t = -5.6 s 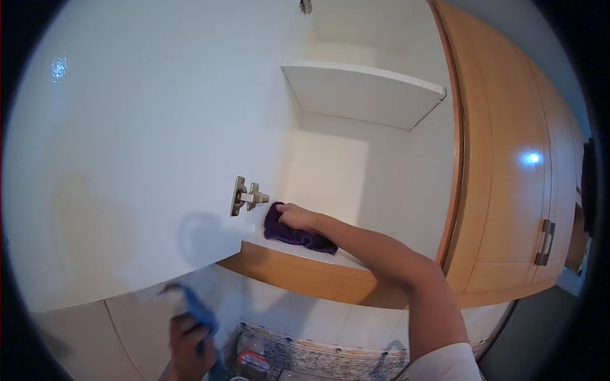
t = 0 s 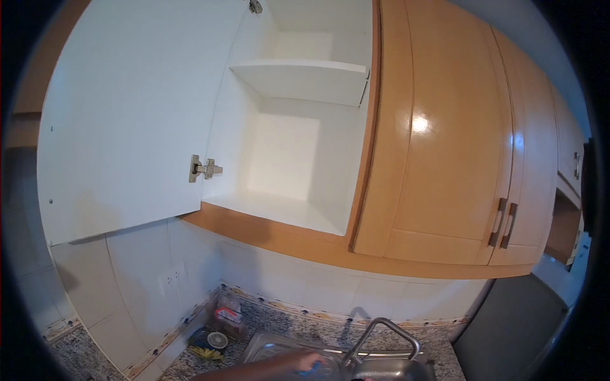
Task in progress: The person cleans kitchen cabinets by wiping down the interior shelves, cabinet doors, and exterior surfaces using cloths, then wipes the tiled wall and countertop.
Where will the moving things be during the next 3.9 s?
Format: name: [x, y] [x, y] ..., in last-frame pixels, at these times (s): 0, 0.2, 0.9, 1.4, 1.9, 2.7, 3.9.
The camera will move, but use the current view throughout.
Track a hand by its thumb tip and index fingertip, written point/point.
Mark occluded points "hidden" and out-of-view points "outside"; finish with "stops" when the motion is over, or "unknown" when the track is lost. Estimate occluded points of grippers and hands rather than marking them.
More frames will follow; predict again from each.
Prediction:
purple cloth: hidden [370, 372] [269, 243] [318, 290] [234, 239] outside [302, 337]
blue cloth: hidden [281, 340] [228, 215] [184, 254] [98, 280] [294, 321] [148, 327]
wooden cabinet door with metal handle: [133, 114] [133, 114] [133, 114] [133, 114] [125, 134] [271, 125] [136, 167]

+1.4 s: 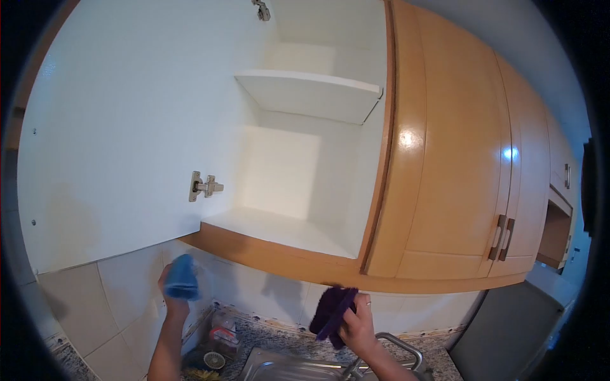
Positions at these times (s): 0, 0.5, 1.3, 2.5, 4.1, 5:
purple cloth: [332, 313] [240, 264] outside [310, 357] hidden [398, 273]
blue cloth: [182, 277] [92, 308] [319, 350] [163, 371] hidden [355, 258]
wooden cabinet door with metal handle: [124, 129] [121, 144] [316, 153] [133, 212] hidden [306, 159]
left hand: [179, 269]/[179, 265] [79, 277]/[79, 265] [305, 314]/[292, 313] [142, 325]/[123, 318] unknown
right hand: [340, 316]/[338, 304] [232, 273]/[226, 266] outside [294, 343]/[292, 339] unknown

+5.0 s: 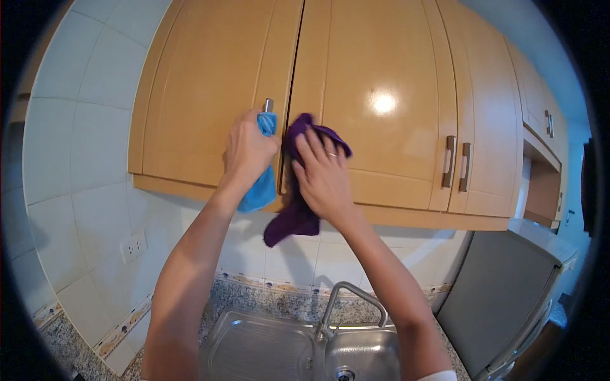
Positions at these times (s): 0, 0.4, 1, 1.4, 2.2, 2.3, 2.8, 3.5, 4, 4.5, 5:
purple cloth: [300, 181] [298, 44] [425, 164] [335, 92] [477, 233] [484, 231] [488, 212] [432, 220] [458, 210] [450, 216] [463, 236]
blue cloth: [261, 171] [222, 171] [260, 171] [242, 171] [266, 168] [264, 169] [435, 180] [407, 142] [404, 147] stops
wooden cabinet door with metal handle: [212, 90] [199, 77] [210, 96] [208, 97] [214, 99] [214, 96] [223, 79] stops
left hand: [269, 131]/[257, 109] [240, 127]/[233, 107] [266, 132]/[258, 113] [249, 129]/[243, 110] [273, 133]/[264, 111] [273, 130]/[264, 107] [436, 190]/[452, 162] [410, 132]/[417, 113] [398, 141]/[415, 123] stops
right hand: [304, 160]/[310, 129] [304, 23]/[306, 11] [430, 150]/[429, 131] [316, 92]/[313, 71] [485, 221]/[485, 206] [495, 213]/[499, 198] [489, 205]/[495, 193] [432, 212]/[442, 194] [458, 185]/[461, 171] [451, 218]/[452, 204] [469, 227]/[470, 209]

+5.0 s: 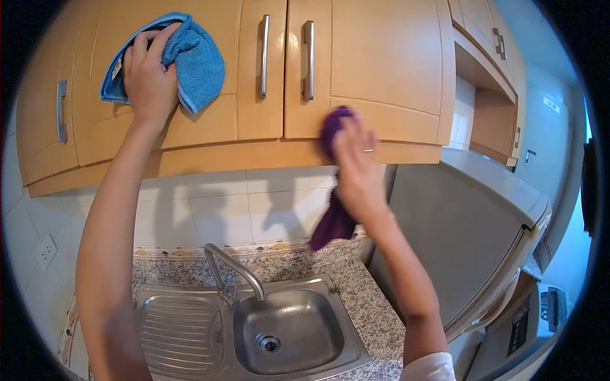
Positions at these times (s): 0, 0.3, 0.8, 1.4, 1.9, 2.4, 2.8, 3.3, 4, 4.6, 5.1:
purple cloth: [336, 176] [436, 139] [345, 134] [314, 105] [318, 78] outside outside outside outside outside outside
blue cloth: [173, 63] [175, 62] [174, 64] [194, 78] [151, 87] [135, 97] [90, 81] [90, 90] [86, 95] stops
left hand: [168, 53]/[179, 22] [166, 54]/[178, 21] [166, 55]/[177, 21] [207, 82]/[219, 54] [178, 67]/[184, 48] [153, 84]/[146, 59] [106, 62]/[89, 49] [104, 76]/[91, 54] [105, 81]/[90, 58] [107, 85]/[93, 60] [105, 86]/[94, 62]
right hand: [348, 161]/[342, 131] [437, 146]/[440, 121] [331, 126]/[329, 95] [327, 49]/[342, 34] [304, 38]/[321, 18] [132, 31]/[137, 3] outside outside outside unknown

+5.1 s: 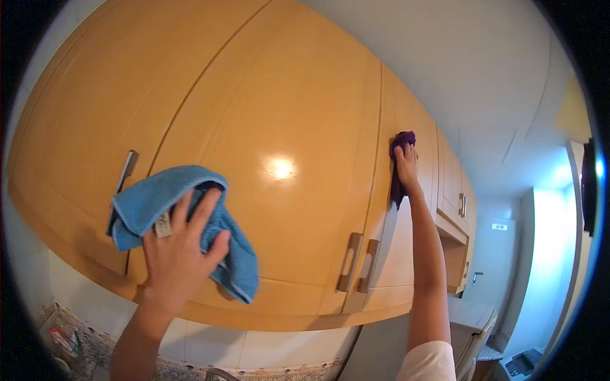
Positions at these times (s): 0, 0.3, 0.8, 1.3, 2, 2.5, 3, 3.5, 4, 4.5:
purple cloth: [400, 162] [398, 229] [413, 240] [314, 135] [382, 249] [402, 209] [428, 250] [410, 207] [373, 161] [416, 165]
blue cloth: [186, 221] [279, 180] [346, 211] [301, 241] [321, 270] [354, 230] [349, 258] [356, 259] stops
left hand: [221, 231]/[215, 189] [309, 179]/[308, 144] [349, 224]/[355, 204] [319, 255]/[332, 231] [342, 272]/[354, 244] [363, 232]/[376, 207] [351, 265]/[371, 239] [355, 266]/[375, 240] stops
right hand: [396, 146]/[403, 140] [392, 226]/[403, 206] [411, 238]/[420, 222] [317, 135]/[313, 113] [378, 255]/[375, 243] [395, 208]/[400, 191] [419, 242]/[421, 238] [406, 198]/[411, 186] [378, 154]/[376, 136] [408, 151]/[409, 144]

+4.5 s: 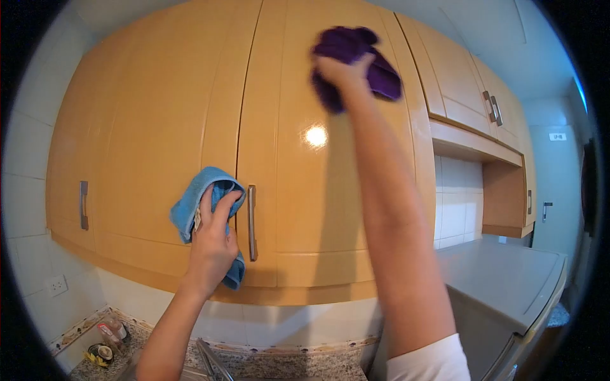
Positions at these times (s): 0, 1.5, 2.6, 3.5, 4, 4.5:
purple cloth: [353, 65] [427, 280] [427, 264] [420, 296] [392, 293] [431, 195]
left hand: [225, 228]/[236, 193] [226, 221]/[236, 191] [219, 217]/[234, 190] stops
right hand: [320, 54]/[327, 46] [405, 275]/[406, 268] [415, 251]/[424, 241] [423, 278]/[419, 274] [391, 291]/[395, 278] [420, 162]/[417, 165]

